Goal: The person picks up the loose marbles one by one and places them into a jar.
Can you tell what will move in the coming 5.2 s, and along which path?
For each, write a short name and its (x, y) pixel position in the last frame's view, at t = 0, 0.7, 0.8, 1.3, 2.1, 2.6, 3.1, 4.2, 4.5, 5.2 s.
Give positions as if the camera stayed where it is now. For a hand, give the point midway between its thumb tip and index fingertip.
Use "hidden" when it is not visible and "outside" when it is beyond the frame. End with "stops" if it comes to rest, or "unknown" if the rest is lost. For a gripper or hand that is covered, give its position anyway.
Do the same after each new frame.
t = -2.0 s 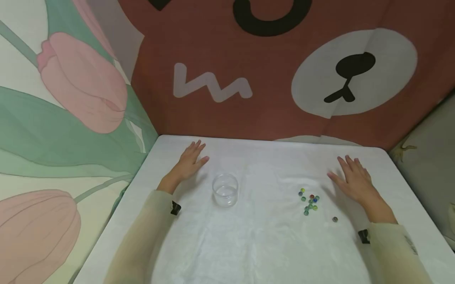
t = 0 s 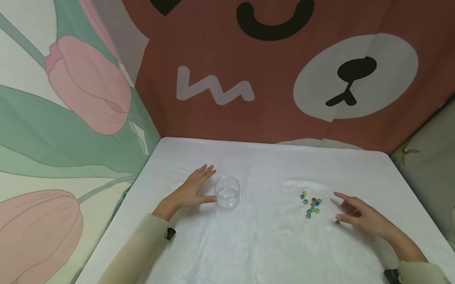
brown glass marble: (338, 222) (338, 222) (338, 222) (338, 222) (338, 222) (338, 222) (338, 220) (330, 213) (326, 211) (314, 206)
right hand: (337, 205) (335, 221) (335, 221) (335, 223) (336, 222) (338, 223) (340, 223) (332, 216) (328, 213) (317, 207)

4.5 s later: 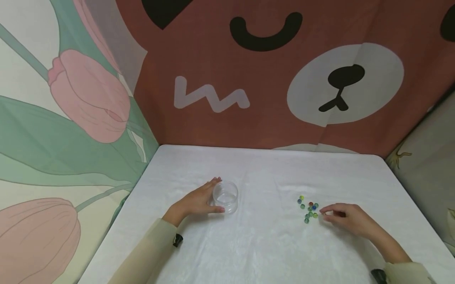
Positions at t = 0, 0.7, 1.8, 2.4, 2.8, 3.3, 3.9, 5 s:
brown glass marble: (323, 214) (311, 209) (298, 204) (291, 203) (285, 201) (276, 200) (266, 198) (246, 193)
right hand: (325, 216) (313, 211) (300, 207) (291, 205) (286, 204) (277, 202) (266, 201) (246, 195)

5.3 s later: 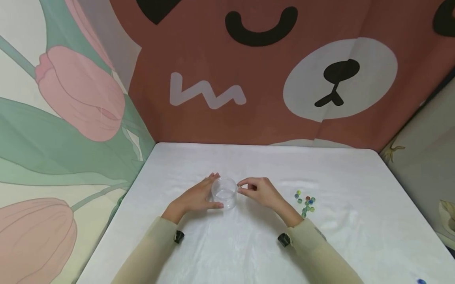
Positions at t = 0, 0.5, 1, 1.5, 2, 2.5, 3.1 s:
brown glass marble: (240, 186) (232, 184) (228, 185) (227, 188) stops
right hand: (239, 190) (232, 186) (228, 186) (227, 184) (230, 183) (246, 186) (279, 193)

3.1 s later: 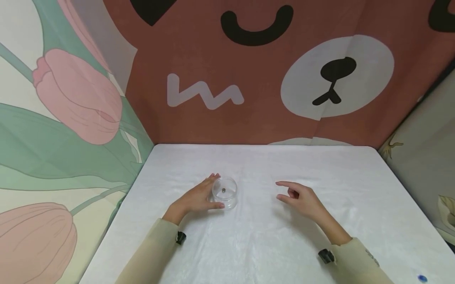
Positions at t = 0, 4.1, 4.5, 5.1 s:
blue glass marble: (422, 278) (391, 245) (378, 235) (356, 220)
right hand: (278, 192) (393, 243) (380, 235) (358, 222)

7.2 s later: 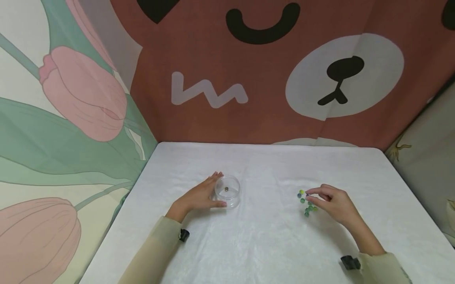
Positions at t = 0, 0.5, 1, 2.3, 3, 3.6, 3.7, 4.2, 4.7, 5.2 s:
blue glass marble: (307, 195) (290, 191) (277, 189) (247, 187) (233, 187) (223, 195) stops
right hand: (308, 197) (292, 193) (278, 190) (245, 188) (232, 188) (231, 186) (231, 186) (235, 185) (248, 187) (263, 187)

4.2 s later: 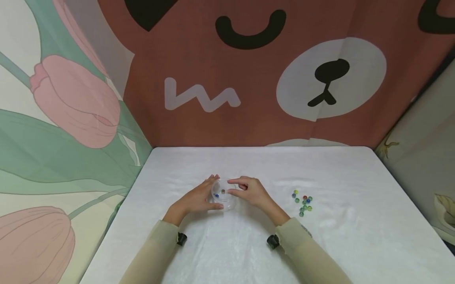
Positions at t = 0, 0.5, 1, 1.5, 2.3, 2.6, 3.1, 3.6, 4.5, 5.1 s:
right hand: (229, 187) (243, 188) (257, 188) (274, 189) (303, 191) (311, 195) (312, 199) stops

